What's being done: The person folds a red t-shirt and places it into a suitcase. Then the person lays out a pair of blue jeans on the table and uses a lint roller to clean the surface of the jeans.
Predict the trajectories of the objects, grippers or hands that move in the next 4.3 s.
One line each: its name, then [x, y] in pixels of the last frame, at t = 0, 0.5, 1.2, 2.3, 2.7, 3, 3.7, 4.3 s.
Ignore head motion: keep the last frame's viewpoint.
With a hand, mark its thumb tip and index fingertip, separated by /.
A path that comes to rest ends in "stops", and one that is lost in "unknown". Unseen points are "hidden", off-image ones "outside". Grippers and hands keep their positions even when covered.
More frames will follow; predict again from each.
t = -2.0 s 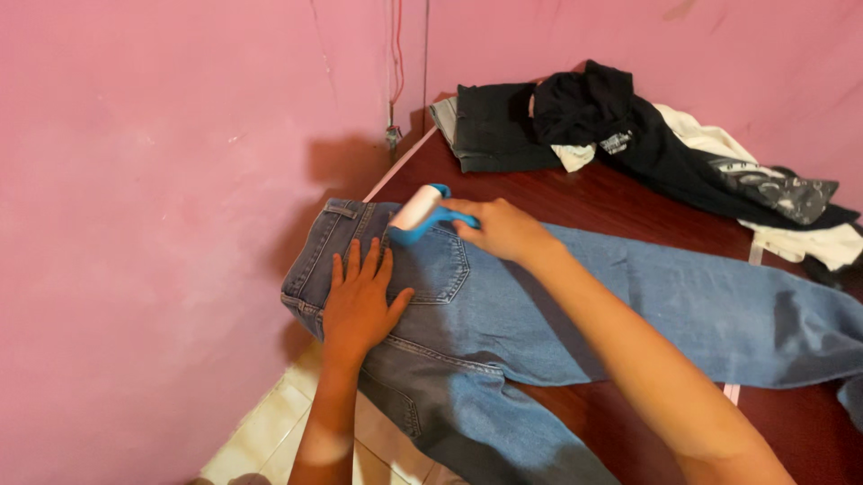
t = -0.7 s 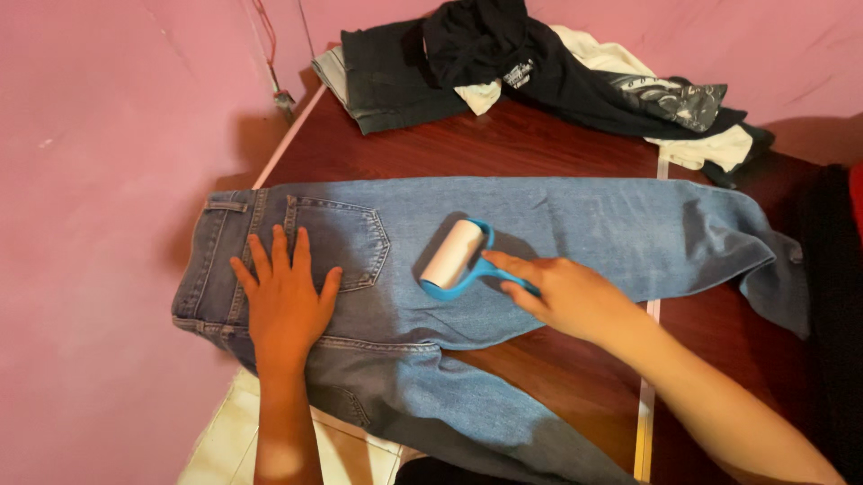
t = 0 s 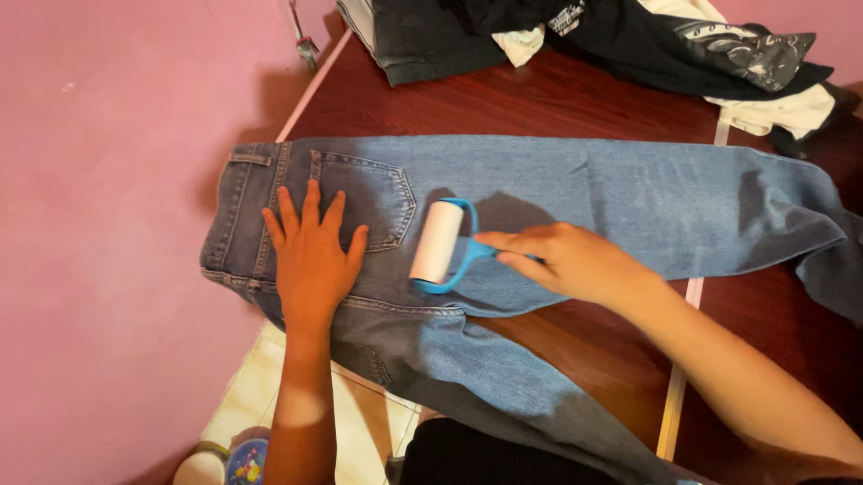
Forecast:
blue lint roller with white roll: [446, 247] [525, 271] [432, 245] [376, 167] [463, 233] [384, 169] [486, 212] [425, 135]
left hand: [364, 228]/[339, 192] [370, 229]/[345, 194] [350, 220]/[345, 189] [345, 224]/[301, 175] [346, 224]/[302, 174] [354, 224]/[298, 175] [364, 228]/[341, 187] [375, 228]/[337, 185]
right hand: [505, 264]/[480, 244] [594, 296]/[565, 271] [490, 260]/[463, 242] [414, 195]/[403, 161] [505, 275]/[492, 228] [417, 205]/[408, 163] [521, 251]/[518, 207] [450, 172]/[448, 129]

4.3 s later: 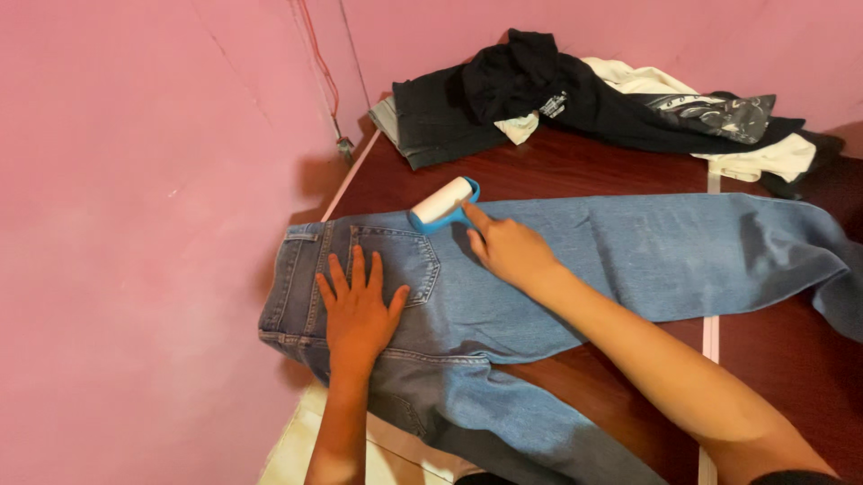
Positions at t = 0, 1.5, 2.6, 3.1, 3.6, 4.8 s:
blue lint roller with white roll: [446, 206] [736, 252] [496, 224] [584, 277] [496, 205] [461, 187]
blue jeans: [499, 319] [584, 322] [586, 305] [572, 314] [570, 308] [562, 308]
left hand: [406, 289]/[372, 253] [541, 243]/[523, 198] [440, 207]/[426, 190] [434, 201]/[423, 188] [424, 218]/[410, 196] [406, 208]/[403, 191]
right hand: [470, 236]/[466, 200] [767, 298]/[769, 265] [542, 243]/[525, 220] [639, 307]/[620, 278] [529, 230]/[522, 206] [487, 210]/[480, 184]

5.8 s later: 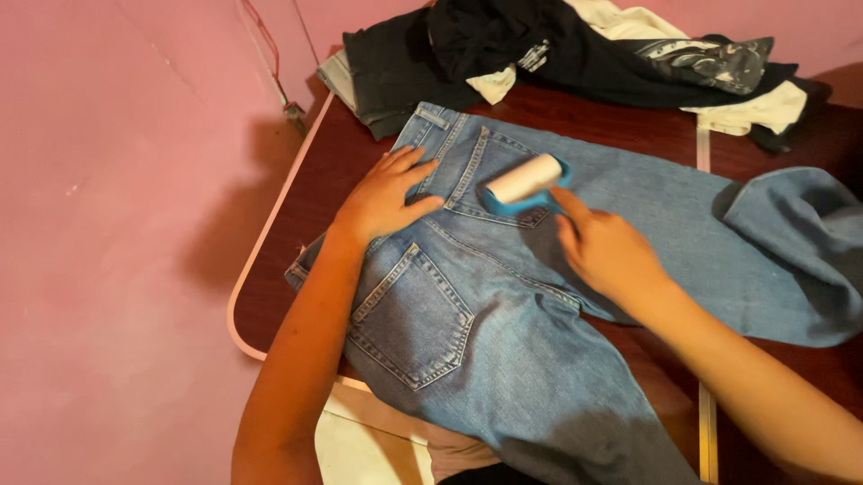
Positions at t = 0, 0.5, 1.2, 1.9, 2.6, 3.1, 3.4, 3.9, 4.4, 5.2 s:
blue lint roller with white roll: [527, 186] [520, 167] [547, 157] [570, 261] [543, 178] [556, 221] [526, 153] [538, 166] [486, 109] [467, 132]
blue jeans: [546, 286] [535, 287] [535, 287] [535, 287] [535, 287] [535, 287] [535, 287] [535, 287] [535, 287] [530, 277]
left hand: [438, 202]/[434, 161] [444, 203]/[442, 167] [487, 165]/[489, 131] [486, 173]/[483, 136] [478, 158]/[479, 132] [478, 157]/[480, 130] [476, 157]/[468, 119] [475, 151]/[458, 108] [435, 134]/[414, 102] [399, 108]/[393, 99]
right hand: [560, 223]/[558, 191] [543, 202]/[544, 167] [558, 191]/[572, 166] [579, 325]/[600, 279] [550, 222]/[567, 185] [571, 272]/[587, 229] [536, 193]/[550, 158] [566, 210]/[568, 169] [515, 132]/[507, 103] [502, 152]/[487, 127]

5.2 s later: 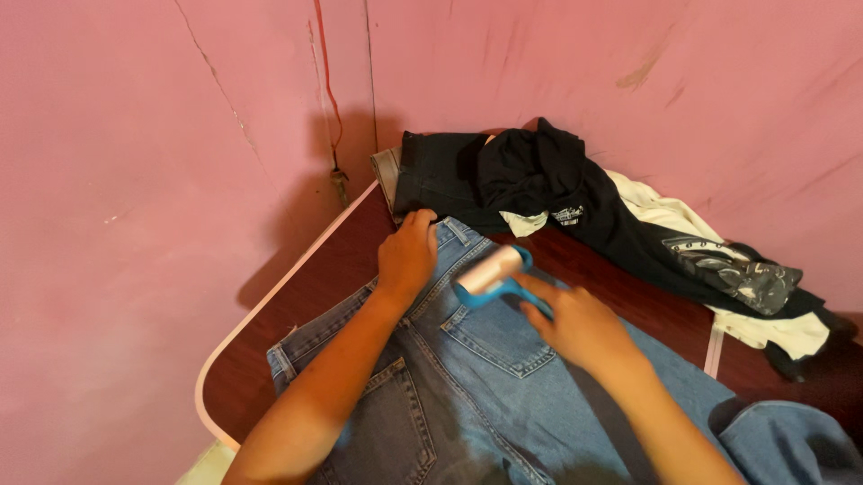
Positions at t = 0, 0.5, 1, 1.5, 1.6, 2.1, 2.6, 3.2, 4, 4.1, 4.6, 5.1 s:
blue lint roller with white roll: [494, 276] [481, 263] [464, 235] [514, 313] [533, 340] [437, 268] [463, 296] [417, 270] [648, 378] [650, 390] [772, 476] outside
blue jeans: [519, 424] [523, 424] [526, 428] [536, 425] [536, 423] [525, 416] [527, 410] [525, 405] [531, 433] [536, 431] [602, 448] [616, 459]
left hand: [433, 226]/[430, 214] [425, 226]/[423, 211] [419, 224]/[419, 215] [419, 224]/[416, 224] [423, 233]/[412, 233] [385, 282]/[380, 272] [387, 281]/[377, 265] [380, 272]/[385, 268] [493, 373]/[476, 312] [503, 375]/[489, 314] [613, 394]/[609, 331] [618, 400]/[622, 348]
right hand: [524, 310]/[516, 276] [502, 300]/[497, 260] [481, 272]/[480, 234] [546, 362]/[542, 317] [571, 385]/[560, 336] [466, 297]/[459, 264] [498, 332]/[487, 293] [446, 298]/[434, 260] [667, 452]/[684, 405] [672, 468]/[689, 420] outside outside

